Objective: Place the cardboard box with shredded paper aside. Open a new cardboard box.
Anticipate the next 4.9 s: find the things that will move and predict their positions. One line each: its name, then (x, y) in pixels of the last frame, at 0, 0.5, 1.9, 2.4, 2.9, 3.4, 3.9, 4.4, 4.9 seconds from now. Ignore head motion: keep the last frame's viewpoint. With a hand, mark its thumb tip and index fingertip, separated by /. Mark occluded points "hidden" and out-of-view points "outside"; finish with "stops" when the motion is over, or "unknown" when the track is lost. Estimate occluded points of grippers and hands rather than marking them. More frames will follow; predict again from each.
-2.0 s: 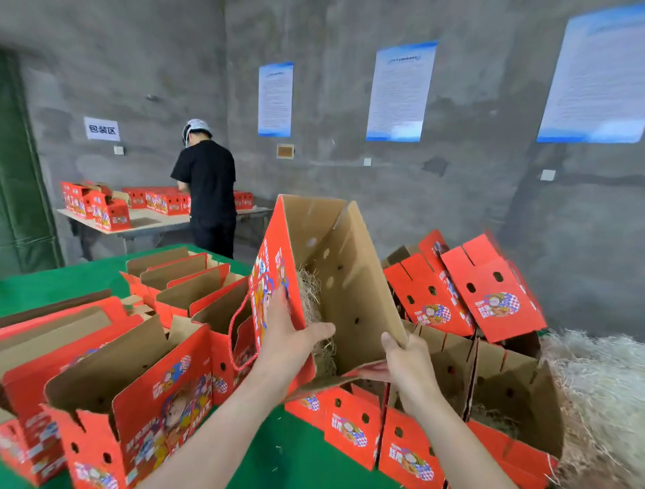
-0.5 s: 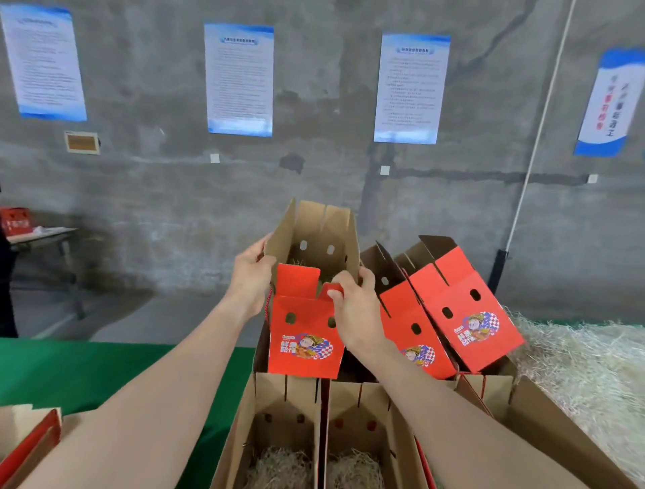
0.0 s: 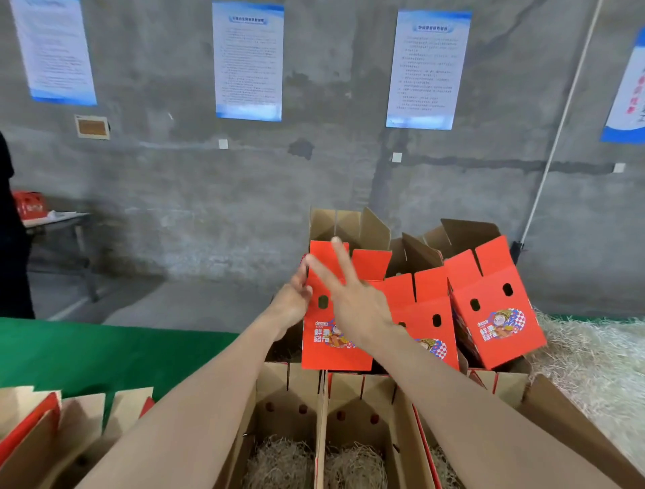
red cardboard fruit box: (111, 439) (111, 439) outside outside outside hidden hidden hidden hidden
left hand: (309, 282)/(312, 255) (245, 321)/(254, 305) outside outside outside outside outside unknown
right hand: (348, 304)/(315, 254) (293, 314)/(287, 275) outside unknown

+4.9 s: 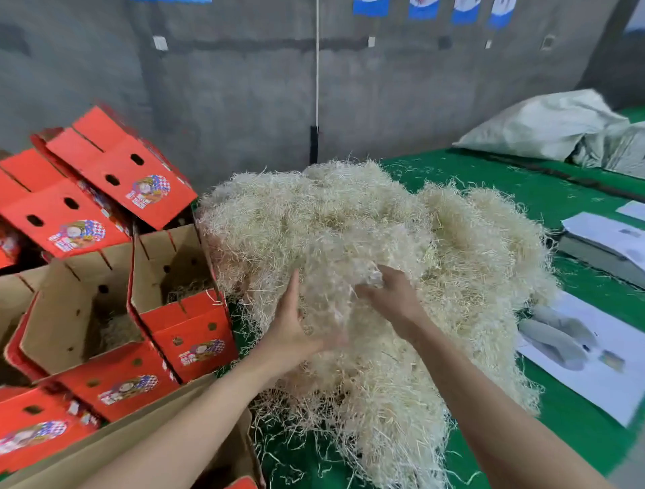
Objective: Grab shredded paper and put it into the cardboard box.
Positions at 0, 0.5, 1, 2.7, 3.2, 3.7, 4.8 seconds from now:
bunch of shredded paper: (335, 287) (299, 294) (288, 260) (244, 258) (264, 271) (287, 285) (187, 173)
left hand: (353, 339)/(302, 264) (275, 286)/(257, 283) (313, 259)/(277, 253) unknown
right hand: (350, 290)/(360, 275) (374, 292)/(364, 259) (288, 244)/(285, 235) (280, 308)/(280, 281) (333, 274)/(310, 220) (331, 241)/(323, 242) (263, 256)/(262, 257)

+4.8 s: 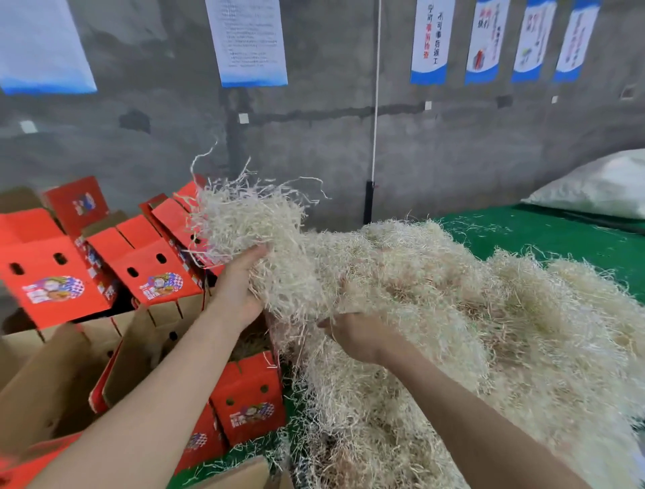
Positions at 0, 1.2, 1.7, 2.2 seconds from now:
bunch of shredded paper: (262, 247) outside outside outside
left hand: (271, 246)/(279, 243) outside outside outside
right hand: (323, 327)/(321, 325) (206, 485)/(210, 473) outside (87, 410)/(60, 418)

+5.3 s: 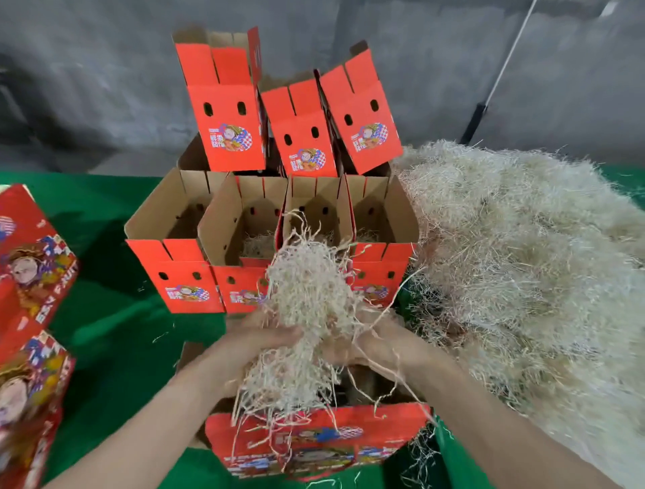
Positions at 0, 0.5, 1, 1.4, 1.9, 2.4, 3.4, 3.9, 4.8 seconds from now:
bunch of shredded paper: (300, 323) (305, 350) (310, 369) (313, 361) (313, 366) (317, 378) (314, 375) (312, 377) (298, 378)
left hand: (311, 334)/(288, 297) (281, 368)/(281, 328) (265, 347)/(268, 321) (252, 342)/(262, 307) (271, 338)/(275, 326) (310, 364)/(319, 333) (264, 356)/(292, 335) (266, 362)/(269, 331) (277, 377)/(272, 326)

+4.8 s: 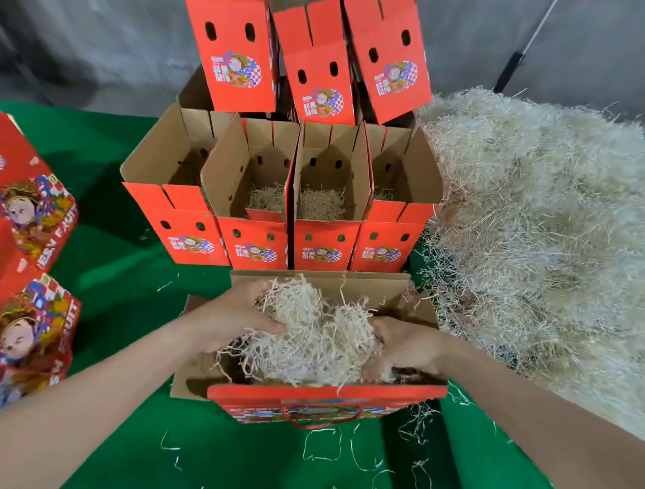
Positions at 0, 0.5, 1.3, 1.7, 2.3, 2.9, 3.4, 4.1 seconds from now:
bunch of shredded paper: (305, 338) (309, 347) (311, 371) (322, 373) (307, 369) (310, 379) stops
left hand: (284, 336)/(280, 283) (281, 341)/(274, 342) (271, 354)/(277, 352) (281, 387)/(309, 382) (272, 355)/(273, 362) (283, 348)/(284, 356) (272, 353)/(268, 362) (253, 395)/(250, 394)
right hand: (361, 382)/(357, 328) (345, 351)/(349, 340) (361, 360)/(349, 359) (357, 357)/(354, 354) (318, 376)/(299, 375) (345, 327)/(325, 310) (343, 335)/(362, 347) unknown

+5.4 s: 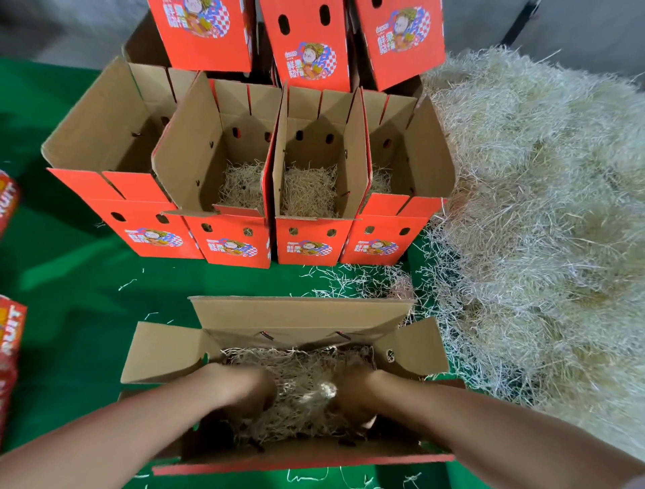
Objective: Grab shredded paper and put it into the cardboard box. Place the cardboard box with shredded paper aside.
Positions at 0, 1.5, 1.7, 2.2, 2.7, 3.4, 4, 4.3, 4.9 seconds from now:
red cardboard fruit box: (297, 388) (260, 370) (245, 382) (174, 378) outside outside outside outside (46, 79)
bunch of shredded paper: (297, 393) (275, 396) (276, 387) (197, 365) (26, 200) outside outside (2, 109) (52, 70)
left hand: (258, 402)/(261, 402) (222, 364)/(76, 345) (224, 366)/(179, 352) (193, 362)/(85, 347) outside outside outside outside outside
right hand: (351, 407)/(339, 396) (320, 313)/(317, 278) (316, 340)/(295, 302) (266, 312)/(229, 285) (201, 130)/(174, 57) outside outside/(12, 75) outside (36, 98)/(37, 78)

